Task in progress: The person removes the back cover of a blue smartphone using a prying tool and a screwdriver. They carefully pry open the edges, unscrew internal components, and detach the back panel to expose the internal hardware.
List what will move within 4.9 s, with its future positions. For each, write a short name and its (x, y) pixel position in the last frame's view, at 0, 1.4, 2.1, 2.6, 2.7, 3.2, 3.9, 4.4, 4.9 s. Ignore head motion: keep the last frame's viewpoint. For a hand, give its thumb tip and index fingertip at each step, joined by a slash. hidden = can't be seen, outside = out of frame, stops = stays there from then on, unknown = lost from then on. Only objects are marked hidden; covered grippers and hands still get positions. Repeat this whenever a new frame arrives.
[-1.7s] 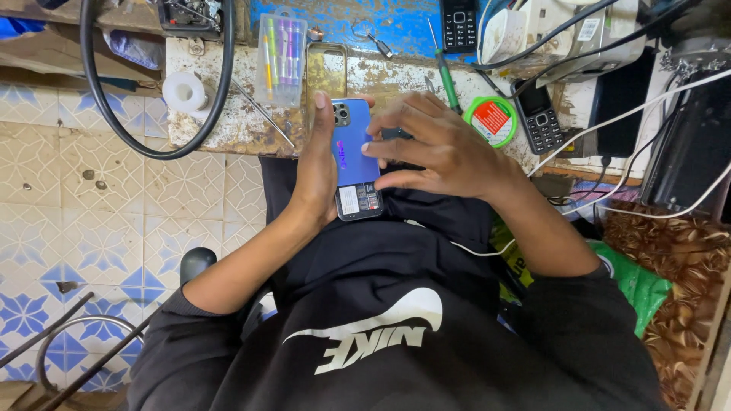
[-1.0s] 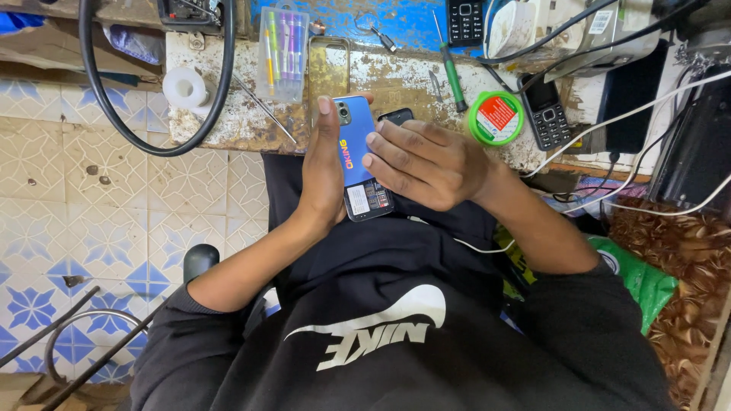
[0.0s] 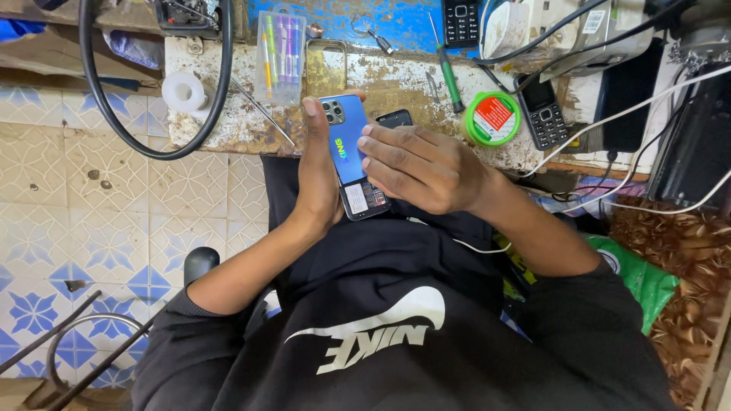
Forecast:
smartphone body: (354, 158) (369, 148) (376, 148) (368, 134) (370, 133) (386, 144) stops
blue phone back cover: (348, 139) (368, 124) (378, 120) (364, 109) (365, 107) (382, 120) (383, 123) (388, 135) (385, 133)
left hand: (312, 118)/(369, 101) (359, 144)/(353, 72) (363, 146)/(350, 59) (382, 138)/(346, 66) (382, 138)/(346, 67) (400, 153)/(371, 73) (389, 151)/(369, 73) (391, 165)/(374, 94) (391, 155)/(374, 85)
right hand: (370, 172)/(359, 162) (402, 170)/(389, 148) (417, 162)/(408, 139) (385, 148)/(375, 122) (388, 147)/(375, 119) (399, 145)/(389, 113) (402, 136)/(390, 114) (395, 142)/(389, 104) (401, 140)/(384, 105)

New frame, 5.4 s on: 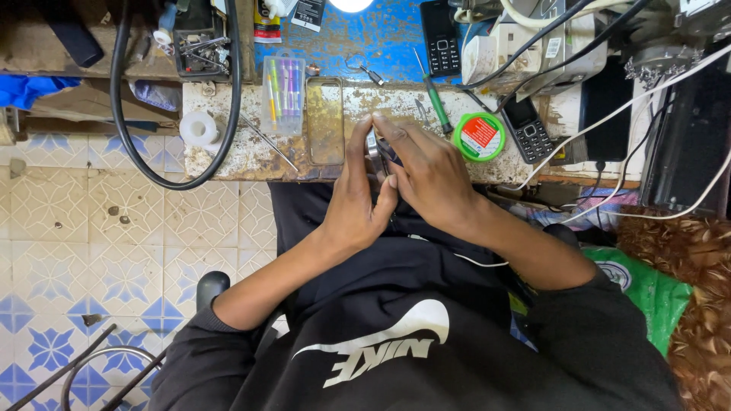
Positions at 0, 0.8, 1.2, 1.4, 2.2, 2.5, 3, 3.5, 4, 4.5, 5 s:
smartphone body: (378, 167) (367, 180) (361, 177) (363, 181) (295, 132) (308, 138) (311, 139) (325, 149) stops
blue phone back cover: (386, 150) (417, 117) (418, 108) (408, 109) (396, 101) stops
green-handled screwdriver: (432, 91) (432, 91) (432, 91) (432, 91) (432, 91) (432, 91) (432, 91) (386, 138) (346, 179) (363, 171) (365, 170)
left hand: (391, 175)/(367, 117) (365, 166)/(368, 116) (346, 149)/(379, 109) (342, 154)/(383, 115) (254, 109)/(301, 78) (265, 113)/(319, 87) (273, 115)/(326, 87) (287, 123)/(351, 96) (288, 117)/(350, 91) (288, 119)/(352, 91) (284, 125)/(349, 91)
right hand: (391, 154)/(370, 110) (418, 126)/(397, 100) (407, 113)/(412, 111) (409, 102)/(413, 115) (410, 100)/(394, 59) (425, 112)/(414, 89) (442, 117)/(441, 95) (433, 119)/(430, 76) (412, 197)/(402, 184) (417, 182)/(416, 176) (418, 181)/(415, 175)

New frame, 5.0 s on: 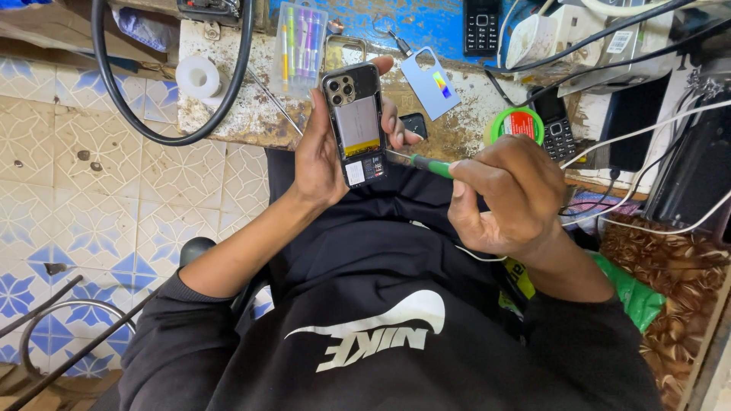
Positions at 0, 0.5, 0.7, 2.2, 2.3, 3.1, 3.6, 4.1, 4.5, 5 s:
smartphone body: (356, 124) (349, 123) (346, 122) (357, 127) (357, 127) (380, 167) (377, 164) (379, 161) (373, 151) (380, 158)
green-handled screwdriver: (428, 164) (405, 153) (417, 150) (415, 150) (416, 149) (435, 148) (448, 148) (405, 178) (395, 184) (398, 185)
left hand: (315, 92)/(389, 62) (314, 96)/(371, 59) (311, 93)/(367, 61) (324, 93)/(381, 74) (324, 92)/(380, 73) (379, 123)/(408, 122) (352, 114)/(410, 109) (351, 117)/(410, 98) (345, 117)/(393, 85) (354, 119)/(402, 92)
right hand: (461, 177)/(456, 169) (431, 174)/(419, 165) (427, 173)/(429, 139) (431, 158)/(429, 150) (435, 154)/(433, 151) (443, 134)/(443, 132) (456, 154)/(457, 153) (427, 185)/(420, 182) (404, 202)/(415, 192) (402, 207)/(408, 192)

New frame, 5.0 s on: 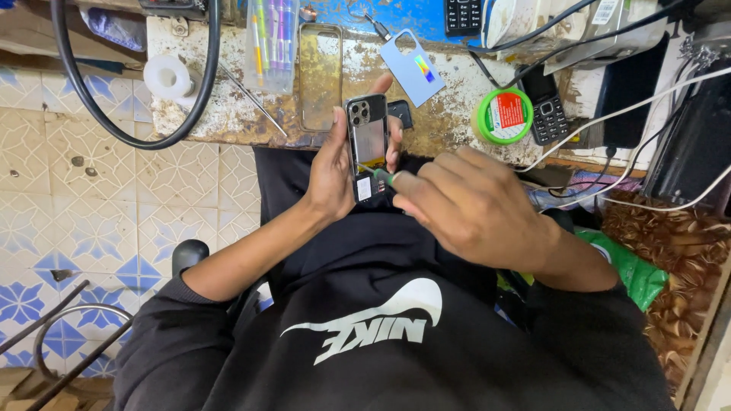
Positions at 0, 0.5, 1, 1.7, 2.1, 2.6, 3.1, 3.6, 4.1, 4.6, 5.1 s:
green-handled screwdriver: (384, 177) (387, 170) (382, 168) (393, 168) (392, 169) (394, 167) (395, 166) (394, 167) (395, 167) (387, 166) (393, 169)
left hand: (338, 109)/(389, 77) (343, 107)/(395, 83) (345, 105)/(399, 86) stops
right hand: (392, 199)/(398, 183) (394, 201)/(408, 178) (402, 185)/(399, 166) (419, 174)/(416, 173) (417, 171)/(415, 174) (418, 170)/(413, 171) (418, 169)/(413, 169) (419, 170)/(414, 171) (420, 170)/(413, 170) (414, 171)/(403, 164) (401, 181)/(411, 172)

